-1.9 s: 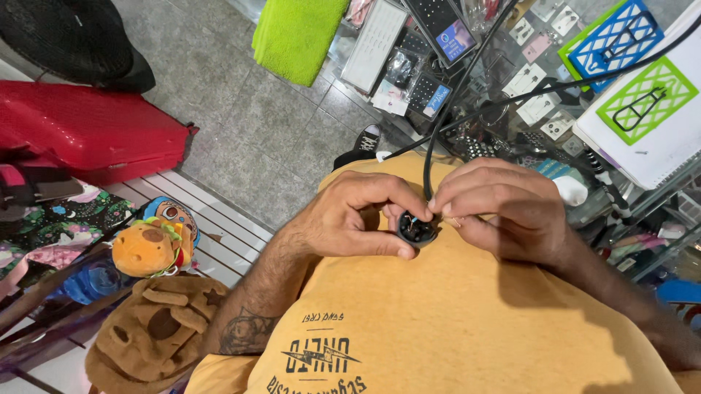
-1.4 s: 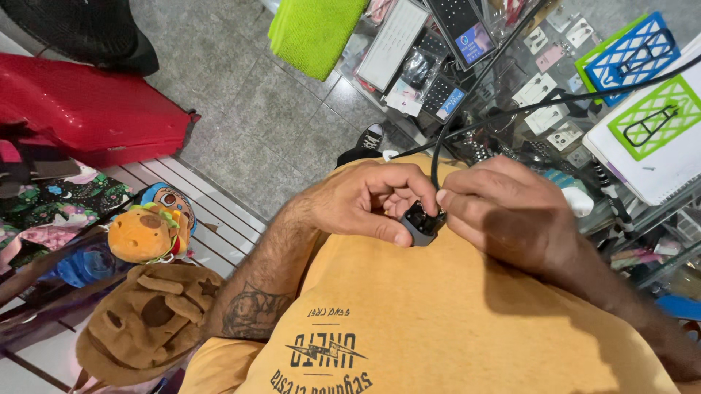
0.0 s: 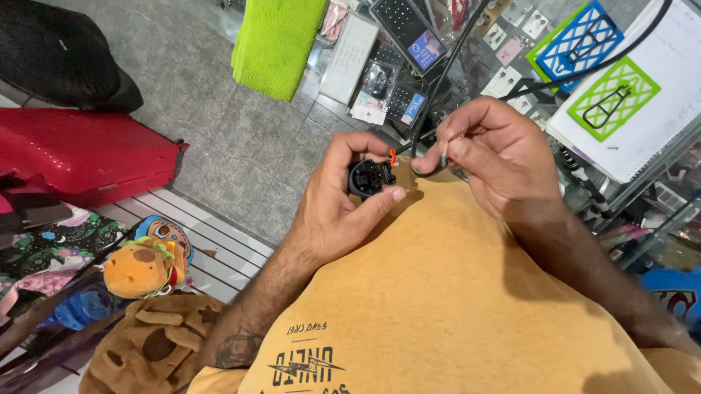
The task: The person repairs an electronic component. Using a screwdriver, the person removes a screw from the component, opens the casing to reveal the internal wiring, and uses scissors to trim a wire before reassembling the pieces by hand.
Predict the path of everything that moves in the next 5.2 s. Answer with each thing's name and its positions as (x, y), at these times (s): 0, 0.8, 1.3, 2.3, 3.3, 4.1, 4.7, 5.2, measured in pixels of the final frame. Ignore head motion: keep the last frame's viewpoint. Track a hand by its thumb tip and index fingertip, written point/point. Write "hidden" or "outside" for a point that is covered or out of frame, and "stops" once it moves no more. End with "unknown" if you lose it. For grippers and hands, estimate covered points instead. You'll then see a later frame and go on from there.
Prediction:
round black electrical component with orange switch: (371, 177) (368, 183) (374, 173) (385, 195) (389, 193) (391, 190) stops
black power cord with stripped wires: (428, 104) (434, 104) (454, 99) (469, 102) (469, 101) (466, 102) stops
left hand: (399, 190)/(380, 152) (409, 183)/(394, 177) (389, 194)/(375, 146) (397, 207)/(393, 173) (404, 212)/(401, 168) (408, 215)/(406, 168) (408, 210)/(406, 165) (405, 206)/(405, 162)
right hand: (452, 146)/(451, 136) (408, 193)/(417, 183) (450, 166)/(440, 171) (446, 192)/(424, 201) (440, 184)/(419, 203) (423, 190)/(414, 203) (447, 178)/(421, 198) (426, 177)/(419, 184)

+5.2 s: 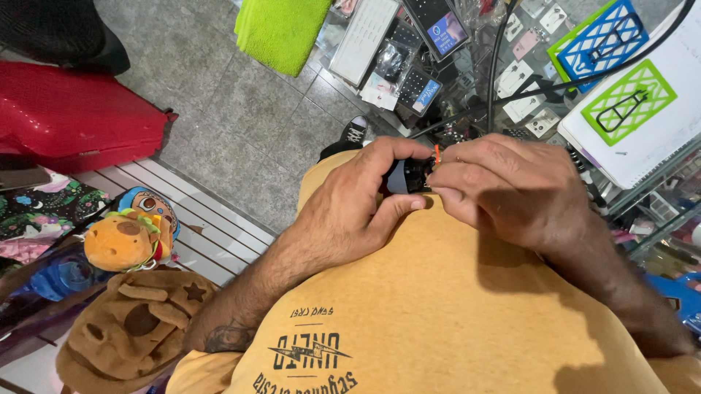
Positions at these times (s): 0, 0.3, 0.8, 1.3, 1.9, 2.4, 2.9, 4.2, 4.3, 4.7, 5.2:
round black electrical component with orange switch: (407, 176) (406, 175) (408, 176) (414, 186) (417, 186) (416, 184) (419, 186) (423, 183) (423, 182) (430, 179) (453, 182)
black power cord with stripped wires: (491, 93) (490, 92) (490, 93) (488, 95) (491, 94) (493, 94) (494, 94) (498, 95) (499, 93) (503, 87) (508, 85)
left hand: (420, 199)/(423, 152) (423, 200)/(421, 150) (422, 201)/(420, 150) (423, 204)/(423, 161) (427, 205)/(426, 162) (428, 205)/(426, 158) (429, 208)/(428, 162) (437, 213)/(435, 156) (438, 211)/(434, 154) (442, 210)/(434, 150) (448, 207)/(455, 161)
right hand: (442, 170)/(435, 177) (439, 173)/(435, 168) (439, 181)/(431, 178) (466, 172)/(455, 192) (476, 182)/(456, 199) (445, 193)/(465, 143) (446, 188)/(449, 188) (461, 194)/(454, 173) (469, 194)/(464, 176) (456, 188)/(458, 180) (466, 190)/(465, 183)

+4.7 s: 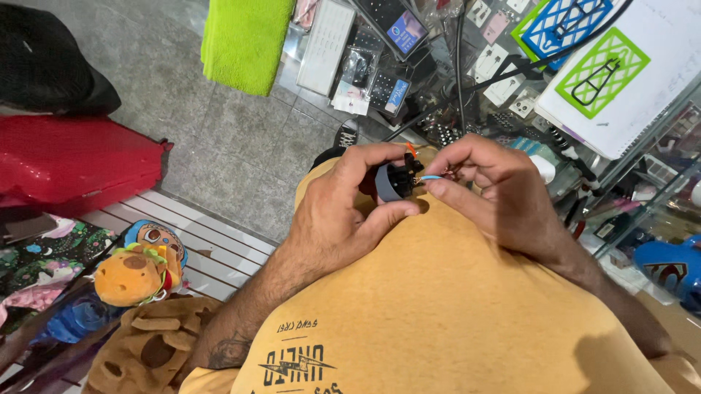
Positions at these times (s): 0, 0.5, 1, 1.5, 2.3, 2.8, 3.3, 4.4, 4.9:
round black electrical component with orange switch: (395, 181) (416, 182) (418, 171) (423, 166) (424, 171) (428, 176) (403, 134) (442, 83) (442, 83)
black power cord with stripped wires: (459, 79) (463, 76) (471, 72) (471, 69) (472, 83) (471, 87) (474, 86) stops
left hand: (416, 209)/(399, 151) (421, 206)/(419, 159) (423, 199)/(424, 152) (426, 191)/(430, 149) (432, 200)/(432, 145) (436, 202)/(437, 153) (409, 157)/(405, 119) outside outside/(398, 392)
right hand: (429, 185)/(431, 176) (440, 185)/(437, 178) (440, 176)/(443, 176) (438, 172)/(443, 176) (450, 186)/(451, 177) (459, 190)/(460, 186) (508, 185)/(515, 178) (555, 179)/(550, 171) (525, 185)/(518, 180)

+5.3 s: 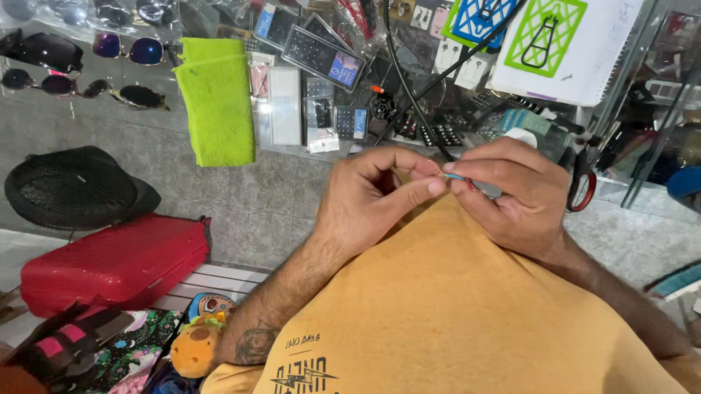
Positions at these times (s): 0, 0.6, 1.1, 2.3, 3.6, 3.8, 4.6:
left hand: (442, 184)/(434, 176) (429, 178)/(424, 178) (427, 169)/(425, 173) (431, 170)/(423, 159) (439, 184)/(431, 162) (436, 182)/(429, 169) (426, 178)/(425, 162)

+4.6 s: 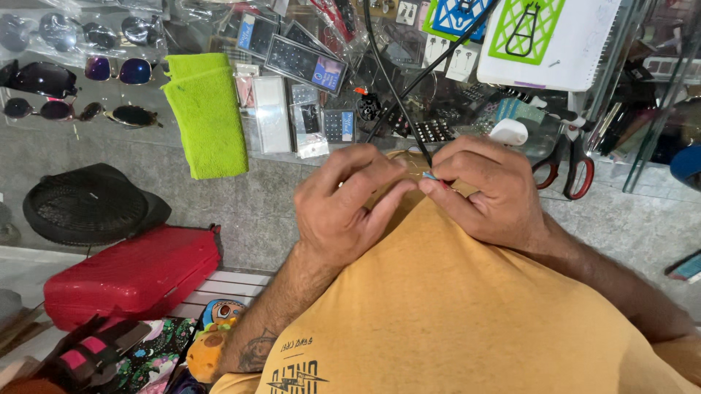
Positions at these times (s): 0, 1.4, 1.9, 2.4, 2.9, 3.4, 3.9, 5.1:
black power cord with stripped wires: (395, 96) (390, 129) (384, 129) (386, 126) (389, 130) stops
left hand: (408, 179)/(405, 164) (497, 182)/(489, 177) (501, 184)/(489, 180) (498, 190)/(489, 181) (491, 182)/(482, 177) (488, 179)/(476, 174) (482, 160)/(475, 162) (488, 167)/(488, 160)
right hand: (423, 177)/(433, 182) (534, 165)/(511, 162) (528, 171)/(520, 176) (520, 186)/(527, 200) (504, 172)/(513, 175) (544, 166)/(548, 187) (504, 176)/(508, 162) (498, 170)/(495, 165)

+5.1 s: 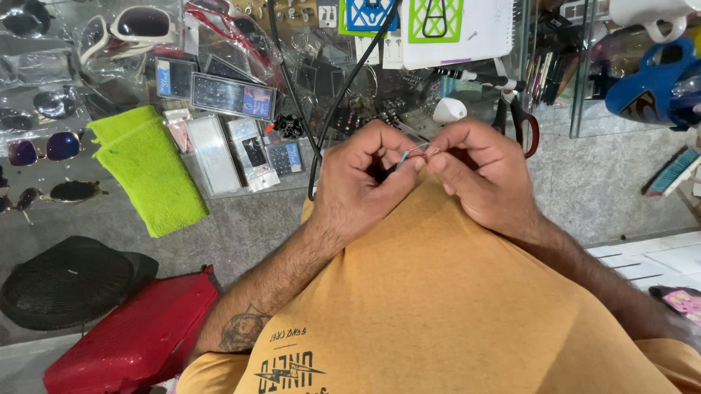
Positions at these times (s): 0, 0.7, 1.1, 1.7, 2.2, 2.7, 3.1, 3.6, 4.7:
left hand: (418, 158)/(415, 152) (413, 163)/(411, 160) (411, 185)/(420, 176) (411, 167)/(411, 164) (403, 153)/(405, 154) (409, 157)/(407, 153) (405, 153)/(406, 152) (409, 156)/(409, 152) (399, 142)/(405, 148)
right hand: (431, 157)/(429, 152) (434, 150)/(433, 148) (447, 158)/(454, 163) (433, 156)/(426, 150) (445, 137)/(449, 121) (420, 151)/(423, 147) (417, 160)/(422, 136) (426, 150)/(423, 150) (420, 141)/(420, 139)

